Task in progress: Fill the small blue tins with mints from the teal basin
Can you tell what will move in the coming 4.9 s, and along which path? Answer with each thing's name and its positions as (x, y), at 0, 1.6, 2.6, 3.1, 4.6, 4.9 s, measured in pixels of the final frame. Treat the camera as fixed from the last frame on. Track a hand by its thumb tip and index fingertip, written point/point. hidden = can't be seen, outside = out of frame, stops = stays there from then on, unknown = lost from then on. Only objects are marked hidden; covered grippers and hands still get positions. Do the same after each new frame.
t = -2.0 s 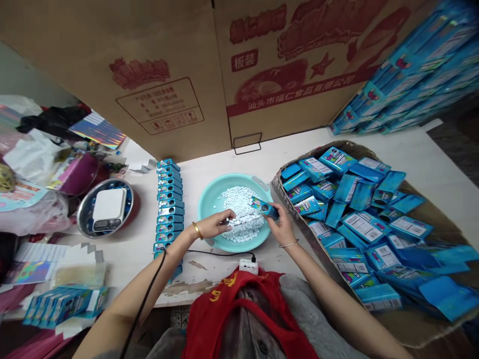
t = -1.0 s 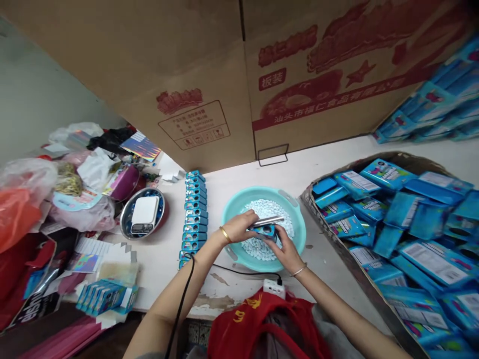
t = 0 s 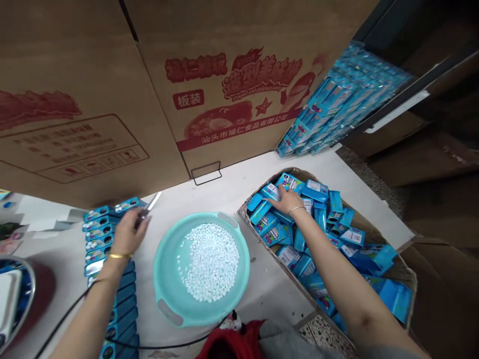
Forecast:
metal scoop: (150, 206) hidden (223, 292) (208, 259) (223, 279) (210, 262)
small blue tin: (272, 193) (274, 307) (234, 272) (242, 263) (230, 266) (233, 264)
left hand: (151, 219)/(148, 211) (219, 298)/(223, 276) (210, 308)/(215, 295) (195, 274)/(201, 267) (211, 308)/(218, 301) (197, 281)/(203, 271)
right hand: (266, 201)/(279, 188) (299, 315)/(265, 278) (245, 288)/(238, 275) (247, 281)/(248, 267) (241, 284)/(235, 271) (243, 279)/(239, 266)

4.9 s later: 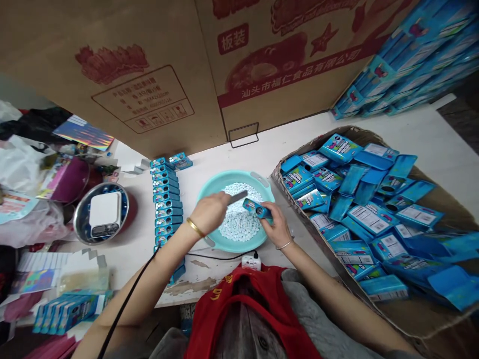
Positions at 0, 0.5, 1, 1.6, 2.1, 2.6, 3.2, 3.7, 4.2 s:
metal scoop: (237, 197) (247, 201) (250, 227) (245, 212) (241, 202) (247, 225) (244, 214) (234, 204) (246, 222)
small blue tin: (257, 209) (264, 201) (271, 201) (255, 214) (264, 203) (264, 201) (256, 210) (257, 210) (264, 201)
left hand: (225, 207)/(230, 204) (239, 209)/(245, 205) (241, 235)/(246, 227) (237, 221)/(244, 214) (227, 207)/(235, 204) (236, 235)/(244, 229) (230, 223)/(238, 218) (226, 211)/(230, 206) (240, 228)/(242, 224)
right hand: (263, 217)/(261, 206) (264, 211)/(272, 201) (270, 211)/(279, 200) (260, 220)/(256, 209) (265, 211)/(270, 200) (264, 210)/(271, 199) (264, 218)/(260, 207) (259, 217)/(261, 207) (264, 210)/(270, 200)

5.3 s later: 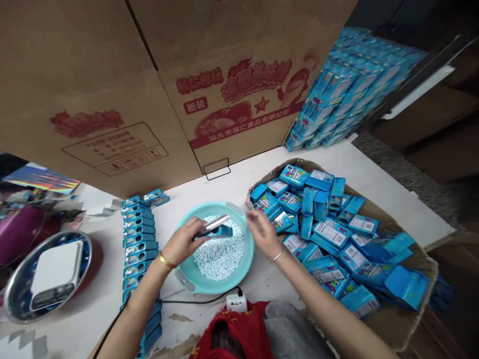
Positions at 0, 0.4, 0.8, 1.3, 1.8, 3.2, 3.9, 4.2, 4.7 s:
metal scoop: (215, 223) (159, 204) (157, 202) (204, 248) hidden (219, 255) (215, 231) (232, 243) (232, 262)
small blue tin: (219, 231) (162, 211) (160, 207) stops
small blue tin: (277, 186) (277, 186) (276, 190) (254, 255) (259, 273) (240, 248) (242, 241) (246, 236) (249, 232)
left hand: (209, 237)/(210, 229) (159, 214)/(158, 207) (158, 210)/(154, 201) (197, 261)/(198, 255) (205, 275)/(208, 270) (207, 267)/(219, 256) (202, 243)/(211, 236) (221, 254)/(228, 249) (220, 277)/(225, 264)
right hand: (250, 222)/(246, 212) (279, 197)/(270, 189) (275, 200)/(267, 190) (258, 247)/(257, 239) (262, 259)/(259, 255) (246, 256)/(241, 242) (246, 251)/(247, 236) (248, 244)/(253, 231) (250, 243)/(254, 230)

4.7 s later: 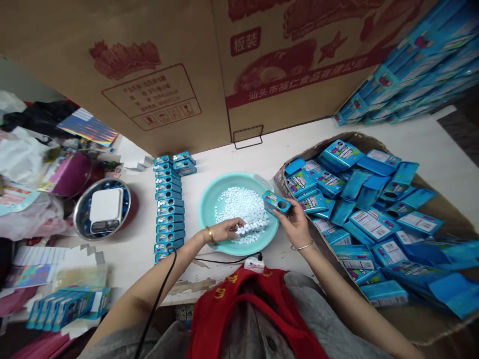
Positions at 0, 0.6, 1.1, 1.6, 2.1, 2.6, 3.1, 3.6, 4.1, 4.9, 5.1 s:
metal scoop: (251, 227) (246, 208) (243, 195) (241, 205) (240, 217) (243, 211) (246, 207) (243, 210) (240, 215) (235, 207) (233, 210)
small blue tin: (277, 202) (254, 214) (264, 200) (258, 195) (261, 207) (255, 216) (264, 203) (261, 205) (252, 210) (252, 212) (256, 207)
left hand: (239, 237)/(244, 228) (236, 227)/(243, 224) (228, 203)/(237, 199) unknown
right hand: (276, 213)/(282, 201) (261, 223)/(256, 210) (264, 210)/(267, 197) (265, 202)/(271, 189) (265, 217)/(264, 205) (258, 223)/(254, 211) (263, 212)/(269, 199) (262, 213)/(266, 201) (259, 218)/(256, 206) (257, 220)/(255, 209) (259, 216)/(260, 205)

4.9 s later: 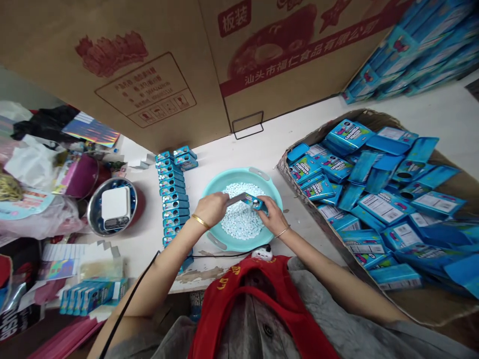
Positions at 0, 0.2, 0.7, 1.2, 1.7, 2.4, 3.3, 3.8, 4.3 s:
metal scoop: (236, 198) (235, 201) (244, 224) (244, 211) (243, 197) (229, 195) (175, 180) (157, 254) (168, 248)
small blue tin: (254, 202) (258, 197) (259, 198) (251, 205) (249, 210) (234, 202) (189, 172) stops
teal basin of mints: (242, 208) (242, 208) (242, 208) (242, 208) (242, 208) (242, 208) (235, 213) (240, 269) (269, 315)
left hand: (225, 203)/(227, 203) (225, 208)/(230, 206) (237, 225)/(242, 225) (232, 210)/(235, 212) (238, 208)/(236, 210) (224, 206)/(223, 198) (174, 193)/(171, 185) (164, 258)/(159, 253) (172, 255)/(166, 250)
right hand: (258, 209)/(256, 198) (260, 206)/(261, 195) (260, 206)/(262, 195) (257, 212)/(253, 201) (249, 216)/(246, 205) (249, 209)/(255, 190) (269, 224)/(270, 222) (267, 254)/(264, 243) (291, 291)/(289, 277)

